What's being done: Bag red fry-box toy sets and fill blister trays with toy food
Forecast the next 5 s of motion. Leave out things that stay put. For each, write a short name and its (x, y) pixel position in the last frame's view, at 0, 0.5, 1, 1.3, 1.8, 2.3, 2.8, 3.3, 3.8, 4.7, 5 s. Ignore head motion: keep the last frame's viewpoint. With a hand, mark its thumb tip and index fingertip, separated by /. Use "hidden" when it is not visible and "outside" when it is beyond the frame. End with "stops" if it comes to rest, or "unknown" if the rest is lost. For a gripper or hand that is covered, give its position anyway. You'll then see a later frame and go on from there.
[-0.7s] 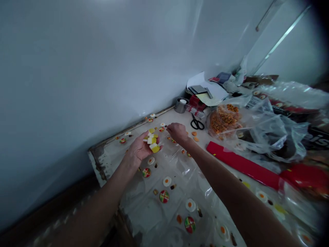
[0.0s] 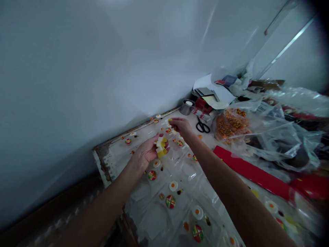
handful of yellow-white toy popsicles: (161, 145) (145, 143) (136, 166) (97, 170) (114, 162) (114, 160) (118, 161) (103, 164) (100, 173) (142, 172) (154, 182)
yellow-white toy popsicle: (169, 123) (163, 119) stops
yellow-white toy popsicle: hidden hidden hidden (142, 138) (135, 141) stops
yellow-white toy popsicle: hidden hidden hidden hidden hidden (127, 160) (151, 157) stops
left hand: (159, 136)/(163, 136) (136, 131)/(144, 130) (132, 150)/(137, 147) (84, 159)/(92, 155) (101, 149)/(108, 146) (107, 153)/(107, 150) (108, 154)/(109, 150) (95, 158)/(97, 154) (89, 165)/(96, 156) (147, 187)/(141, 155) (166, 192)/(163, 186)
right hand: (167, 122)/(169, 123) (162, 119)/(164, 119) (144, 141)/(145, 139) (137, 140)/(141, 137) (133, 140)/(139, 142) (121, 172)/(118, 173) (154, 154)/(151, 154) (152, 153)/(151, 153) (131, 169)/(127, 166) (164, 174)/(166, 169) (152, 177)/(156, 175)

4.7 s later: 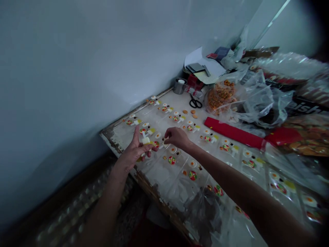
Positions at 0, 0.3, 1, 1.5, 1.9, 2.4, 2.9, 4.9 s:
handful of yellow-white toy popsicles: (146, 139) (156, 144) (169, 147) (184, 165) (193, 160) hidden hidden hidden
yellow-white toy popsicle: hidden hidden hidden (211, 172) (203, 170) (204, 171) stops
yellow-white toy popsicle: hidden hidden hidden hidden hidden (231, 169) (233, 186) hidden
left hand: (152, 147)/(143, 128) (166, 148)/(164, 147) (174, 150)/(171, 144) (199, 159)/(194, 158) (197, 156)/(200, 146) (243, 185)/(249, 149) (222, 150)/(218, 140) outside
right hand: (164, 142)/(165, 139) (154, 140)/(157, 140) (185, 167)/(181, 166) (210, 168)/(210, 166) (207, 171)/(208, 169) (236, 177)/(235, 176) (235, 202)/(232, 200) outside

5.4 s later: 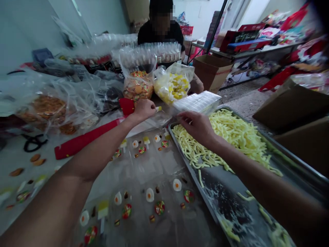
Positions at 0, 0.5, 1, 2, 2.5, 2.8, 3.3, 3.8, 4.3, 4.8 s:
yellow-white toy popsicle: (158, 109) (153, 160) (134, 192) (135, 199) stops
yellow-white toy popsicle: hidden hidden hidden (176, 87) (166, 189) (163, 188) stops
yellow-white toy popsicle: hidden hidden hidden hidden hidden hidden (175, 92) (190, 99) (188, 178) (188, 173)
left hand: (156, 110)/(156, 110) (155, 159)/(155, 161) (120, 188)/(123, 180) (117, 174)/(123, 165) (132, 184)/(136, 177) (134, 191)/(138, 184) (135, 174)/(140, 170) (149, 182)/(153, 178) (179, 208)/(186, 196) (181, 207)/(185, 187)
right hand: (180, 119)/(177, 115) (159, 163)/(155, 158) (136, 209)/(131, 210) (177, 86)/(179, 86) (168, 199)/(167, 199) (176, 215)/(164, 212) (175, 90)/(179, 92) (185, 108)/(187, 101) (192, 186)/(189, 182) (194, 190)/(192, 189)

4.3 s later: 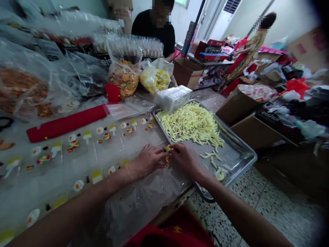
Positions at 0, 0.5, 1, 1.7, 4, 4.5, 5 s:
left hand: (163, 166)/(167, 157) (164, 165)/(167, 152) (165, 160)/(164, 158) (152, 133)/(148, 120) (142, 122)/(143, 123) (141, 120)/(142, 119) (141, 121)/(141, 118)
right hand: (171, 150)/(169, 149) (173, 154)/(171, 155) (159, 120)/(157, 121) (153, 120)/(150, 114) (148, 118)/(148, 119) stops

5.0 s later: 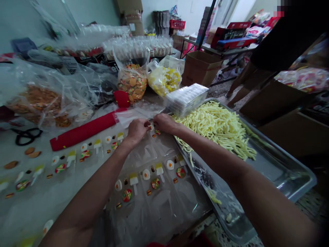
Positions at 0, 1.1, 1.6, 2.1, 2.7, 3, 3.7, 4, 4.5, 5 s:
red toy fry box: (122, 99) (122, 99) (122, 99) (122, 99) (121, 101) (137, 119) (186, 177) (175, 160) (204, 157) (201, 155)
red toy fry box: hidden hidden hidden hidden hidden hidden (186, 171) (197, 172) (170, 157) (170, 157)
small bunch of yellow toy fries: hidden hidden hidden hidden hidden hidden (252, 179) (252, 179) (244, 171) (231, 170)

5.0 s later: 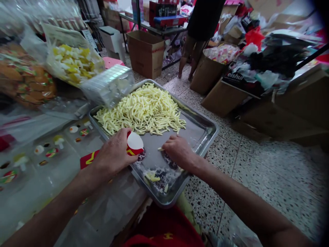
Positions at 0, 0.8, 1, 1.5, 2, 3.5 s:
red toy fry box: (135, 144) (152, 146) (158, 146) (161, 147) (166, 145) (139, 149)
small bunch of yellow toy fries: (162, 148) (174, 134) (172, 134) (160, 146) (164, 147) hidden
left hand: (139, 152)/(133, 130) (152, 153)/(152, 134) (156, 152)/(156, 136) (161, 153)/(164, 137) (171, 151)/(173, 129) (142, 155)/(139, 133)
right hand: (166, 149)/(165, 152) (179, 134)/(178, 134) (175, 137)/(175, 138) (167, 147)/(163, 148) (172, 147)/(172, 140) (163, 140)/(160, 140)

